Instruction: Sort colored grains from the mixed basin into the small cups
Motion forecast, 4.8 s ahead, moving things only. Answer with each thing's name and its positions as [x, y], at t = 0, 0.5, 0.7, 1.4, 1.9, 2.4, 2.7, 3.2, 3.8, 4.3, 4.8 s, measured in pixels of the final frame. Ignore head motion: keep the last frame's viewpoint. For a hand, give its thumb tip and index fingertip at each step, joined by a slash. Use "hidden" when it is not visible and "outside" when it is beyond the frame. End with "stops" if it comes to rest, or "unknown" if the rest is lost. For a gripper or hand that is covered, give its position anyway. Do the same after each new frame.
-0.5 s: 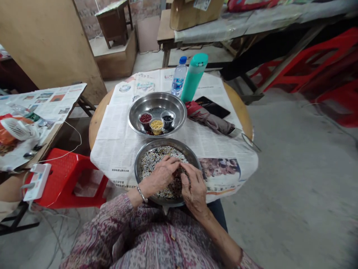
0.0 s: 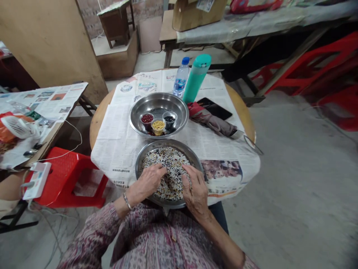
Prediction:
left hand: [160, 174]/[164, 177] [152, 175]/[159, 177] [154, 175]/[158, 179] [154, 177]/[158, 176] [151, 169]/[158, 167] [142, 159]/[146, 145] [144, 160]/[145, 145] [143, 158]/[146, 149] stops
right hand: [184, 177]/[182, 165] [166, 189]/[165, 190] [165, 179]/[161, 179] [174, 168]/[174, 167] [168, 170]/[161, 167] [159, 176]/[155, 175] [152, 181]/[151, 180] [146, 172]/[145, 167] [166, 161]/[164, 157] [161, 184]/[158, 185] [174, 162]/[168, 157]

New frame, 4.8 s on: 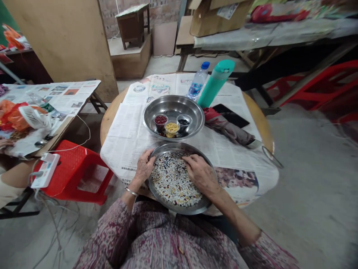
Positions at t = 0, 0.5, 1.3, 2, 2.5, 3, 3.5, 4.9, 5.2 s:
left hand: [154, 157]/[157, 150] [154, 157]/[157, 149] [153, 158]/[153, 152] [133, 166]/[132, 165] [131, 163]/[132, 165] [173, 184]/[175, 181] [189, 177]/[193, 172] [173, 166]/[180, 168] [189, 179]/[190, 160]
right hand: [186, 166]/[180, 160] [166, 176]/[161, 178] [186, 182]/[186, 170] [174, 179]/[171, 172] [187, 179]/[185, 173] [193, 180]/[189, 179] [204, 179]/[199, 175] [204, 181]/[194, 171] [204, 180]/[196, 170]

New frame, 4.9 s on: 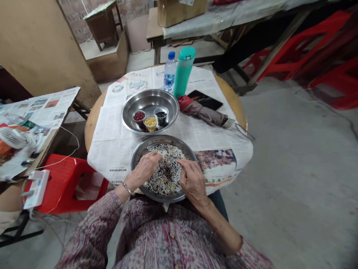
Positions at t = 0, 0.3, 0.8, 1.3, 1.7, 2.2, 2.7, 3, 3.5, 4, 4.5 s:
left hand: [156, 160]/[164, 160] [173, 170]/[171, 151] [162, 167]/[167, 170] [167, 172]/[172, 174] [173, 162]/[166, 148] [160, 168]/[165, 170] [165, 180]/[169, 176] [168, 156]/[174, 153] [159, 175]/[162, 176] [146, 163]/[150, 164] [141, 154]/[144, 148]
right hand: [184, 169]/[174, 161] [184, 168]/[176, 160] [184, 167]/[177, 157] [183, 168]/[177, 159] [184, 168]/[177, 159] [182, 167]/[179, 158] [182, 167]/[178, 159] [182, 167]/[178, 158] [180, 167]/[177, 159] [183, 183]/[181, 190] [160, 172]/[157, 162]

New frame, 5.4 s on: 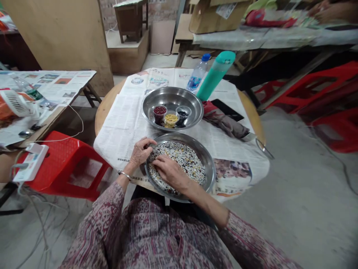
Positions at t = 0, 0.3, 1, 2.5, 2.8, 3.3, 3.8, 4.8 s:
right hand: [157, 165]/[151, 166] [177, 154]/[174, 155] [163, 163]/[158, 160] [170, 165]/[167, 165] [173, 181]/[166, 182] [161, 157]/[161, 147] [180, 161]/[179, 159] [177, 170]/[173, 172]

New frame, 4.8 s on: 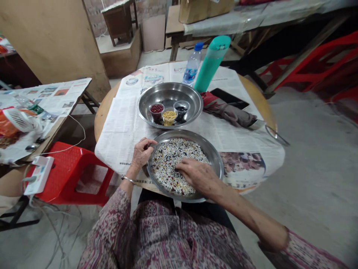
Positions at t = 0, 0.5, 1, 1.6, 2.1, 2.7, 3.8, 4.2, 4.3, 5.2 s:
right hand: [181, 170]/[177, 173] [171, 160]/[167, 164] [188, 178]/[184, 182] [168, 163]/[162, 164] [181, 156]/[175, 158] [183, 163]/[178, 155] [179, 165]/[172, 162] [175, 167]/[168, 165] [172, 165]/[166, 166] [171, 170]/[165, 163]

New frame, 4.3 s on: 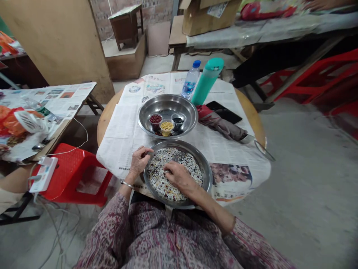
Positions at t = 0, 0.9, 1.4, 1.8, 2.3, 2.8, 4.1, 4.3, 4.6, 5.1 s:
left hand: [147, 157]/[153, 153] [148, 157]/[154, 153] [148, 157]/[153, 153] [152, 156]/[155, 152] [178, 174]/[181, 171] [195, 177]/[198, 176] [190, 183]/[188, 159] [189, 180]/[193, 179] [172, 190]/[173, 190] [181, 174]/[180, 161]
right hand: [167, 173]/[162, 173] [167, 178]/[161, 171] [187, 173]/[180, 173] [192, 177]/[186, 175] [197, 176]/[189, 170] [204, 176]/[200, 165] [201, 176]/[198, 164] stops

